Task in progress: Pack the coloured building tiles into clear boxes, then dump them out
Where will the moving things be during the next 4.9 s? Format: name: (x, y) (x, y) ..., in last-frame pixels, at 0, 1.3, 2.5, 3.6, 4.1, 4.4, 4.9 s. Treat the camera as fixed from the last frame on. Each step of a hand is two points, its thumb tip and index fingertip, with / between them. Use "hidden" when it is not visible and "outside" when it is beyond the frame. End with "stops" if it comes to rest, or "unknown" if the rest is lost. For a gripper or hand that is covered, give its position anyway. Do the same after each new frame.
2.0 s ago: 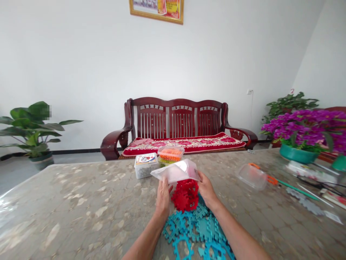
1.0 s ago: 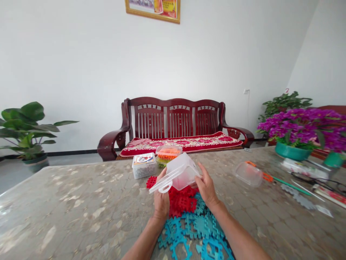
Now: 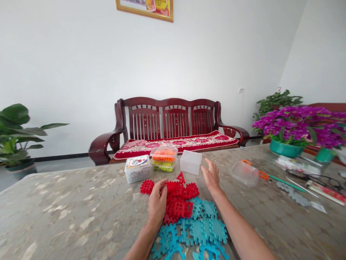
clear box with hinged lid: (191, 162) (219, 158) stops
bunch of red tiles: (177, 199) (178, 198) (158, 197) (149, 204) (138, 202) (136, 201) (129, 204)
bunch of blue tiles: (194, 233) (194, 233) (190, 251) (202, 243) (185, 237) (178, 232) (160, 236)
left hand: (166, 186)/(167, 181) (170, 192)/(174, 186) (184, 224)/(181, 194) (204, 233)/(202, 215) (163, 196)/(167, 194) (163, 201)/(165, 192) (158, 197)/(159, 191)
right hand: (204, 166)/(204, 157) (220, 164)/(218, 160) (190, 202)/(187, 187) (199, 191)/(196, 184) (200, 189)/(196, 185) (193, 187)/(190, 182) (179, 161)/(172, 152)

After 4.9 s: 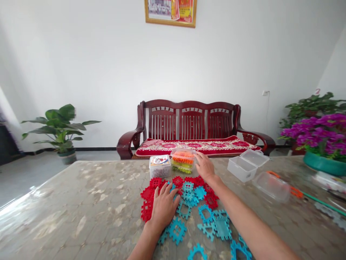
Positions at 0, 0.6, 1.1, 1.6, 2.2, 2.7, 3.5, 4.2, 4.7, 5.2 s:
shallow clear plastic tub: (183, 157) (189, 162) (188, 189) (186, 192) (187, 193) (189, 192) (188, 192) (191, 190) (192, 179) (186, 183)
clear plastic lid: (183, 152) (190, 157) (190, 182) (190, 185) (191, 186) (194, 187) (202, 186) (211, 183) (213, 172) (200, 175)
bunch of orange tiles: (183, 157) (189, 162) (187, 191) (187, 195) (189, 196) (192, 195) (197, 194) (209, 203) (206, 224) (206, 224)
left hand: (179, 196)/(180, 191) (179, 192)/(181, 185) (190, 190)/(194, 186) (189, 192)/(187, 186) (191, 193)/(188, 185) (193, 194)/(190, 185) (188, 191)/(193, 188) (198, 200)/(187, 176) (194, 194)/(185, 170) (193, 192)/(177, 170)
right hand: (198, 164)/(192, 155) (198, 163)/(195, 163) (204, 200)/(198, 196) (202, 202)/(199, 206) (204, 199)/(202, 206) (203, 198)/(203, 205) (210, 193)/(211, 205) (222, 186)/(220, 194) (222, 187)/(220, 188) (214, 197)/(209, 187)

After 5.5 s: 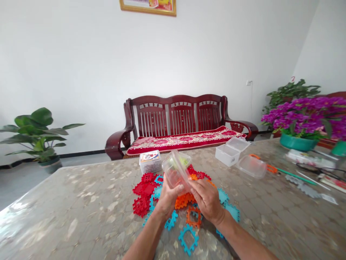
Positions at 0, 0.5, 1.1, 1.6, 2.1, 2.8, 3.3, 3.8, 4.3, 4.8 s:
shallow clear plastic tub: (175, 173) (177, 171) (173, 174) (174, 180) (174, 183) (181, 186) (181, 187) (175, 178) (198, 150) (198, 152)
clear plastic lid: (181, 168) (186, 168) (184, 171) (174, 176) (175, 180) (181, 183) (181, 185) (175, 176) (198, 145) (197, 148)
left hand: (184, 184)/(175, 167) (179, 183)/(173, 167) (166, 172)/(164, 171) (161, 171)/(161, 170) unknown
right hand: (194, 189)/(187, 181) (186, 196)/(183, 184) (194, 189)/(185, 185) (191, 195)/(183, 194) (196, 181)/(193, 173) (198, 180)/(194, 167) (198, 180)/(193, 168) (187, 188)/(184, 179) (206, 156)/(202, 155) (203, 157)/(200, 156)

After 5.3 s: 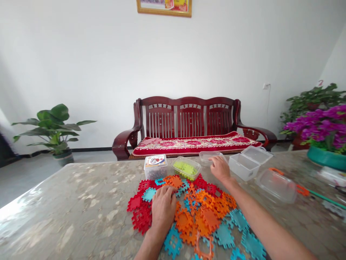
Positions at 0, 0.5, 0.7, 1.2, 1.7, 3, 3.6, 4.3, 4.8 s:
shallow clear plastic tub: (186, 170) (185, 171) (187, 172) (193, 193) (185, 201) (187, 193) (176, 175) (175, 184) (179, 189)
clear plastic lid: (187, 165) (186, 166) (187, 166) (193, 185) (187, 191) (206, 176) (212, 166) (184, 180) (185, 183)
bunch of lime green tiles: (185, 170) (185, 171) (186, 173) (193, 195) (185, 202) (193, 199) (200, 244) stops
left hand: (173, 194)/(177, 192) (173, 195)/(178, 193) (173, 195)/(178, 192) (187, 191)/(185, 191) (184, 189)/(189, 185) (194, 197)/(176, 175) (183, 189)/(164, 163) (184, 196)/(176, 172) (175, 190)/(177, 173)
right hand: (213, 164)/(208, 160) (191, 178)/(189, 166) (196, 175)/(193, 169) (204, 183)/(200, 179) (196, 200)/(189, 195) (219, 179)/(216, 179) (220, 179)/(219, 173) (196, 206)/(189, 190) (195, 204)/(190, 191)

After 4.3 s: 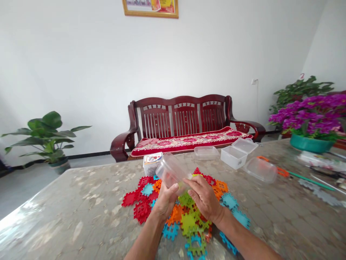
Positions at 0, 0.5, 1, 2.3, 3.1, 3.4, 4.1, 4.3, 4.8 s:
shallow clear plastic tub: (169, 173) (173, 176) (172, 182) (180, 181) (173, 181) (173, 181) (179, 157) (181, 157) (183, 156)
clear plastic lid: (176, 168) (178, 171) (173, 179) (180, 178) (172, 178) (173, 178) (179, 152) (181, 152) (183, 152)
left hand: (179, 184)/(171, 166) (171, 180)/(172, 167) (163, 174)/(165, 170) (164, 171)/(168, 169) (155, 172)/(163, 172) unknown
right hand: (189, 192)/(183, 180) (190, 191)/(184, 180) (188, 193)/(178, 188) (193, 174)/(192, 163) (187, 184)/(188, 169) (186, 184)/(182, 184) (187, 159)/(185, 157) (188, 159)/(187, 158) (191, 159)/(189, 156)

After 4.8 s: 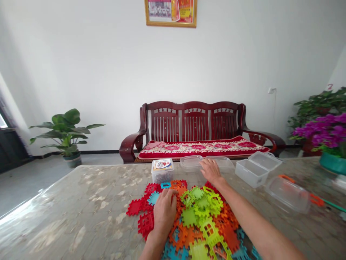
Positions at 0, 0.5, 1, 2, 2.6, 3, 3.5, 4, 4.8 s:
labelled box of grey tiles: (162, 171) (162, 171) (162, 171) (162, 171) (162, 171) (162, 171) (162, 171) (163, 171) (193, 199)
empty clear lidded tub: (288, 194) (288, 194) (288, 194) (288, 194) (295, 194) (292, 195) (308, 201) stops
bunch of blue tiles: (174, 251) (174, 251) (167, 250) outside stops
bunch of orange tiles: (184, 234) (184, 234) (239, 246) outside stops
bunch of lime green tiles: (202, 215) (202, 215) (211, 221) (209, 217) (211, 215) (213, 216) (222, 208) stops
left hand: (174, 196)/(178, 195) (189, 204)/(189, 192) (209, 247)/(202, 203) outside/(224, 233) (212, 252)/(223, 246) (207, 234)/(216, 232) (173, 180)/(173, 162) (162, 177)/(167, 160) (189, 203)/(197, 175)
right hand: (202, 169)/(199, 166) (224, 193)/(222, 186) (217, 203)/(216, 189) (238, 193)/(232, 185) (270, 196)/(267, 185) (271, 197)/(268, 189) (281, 201)/(275, 191) (245, 203)/(236, 200) (232, 205)/(229, 188)

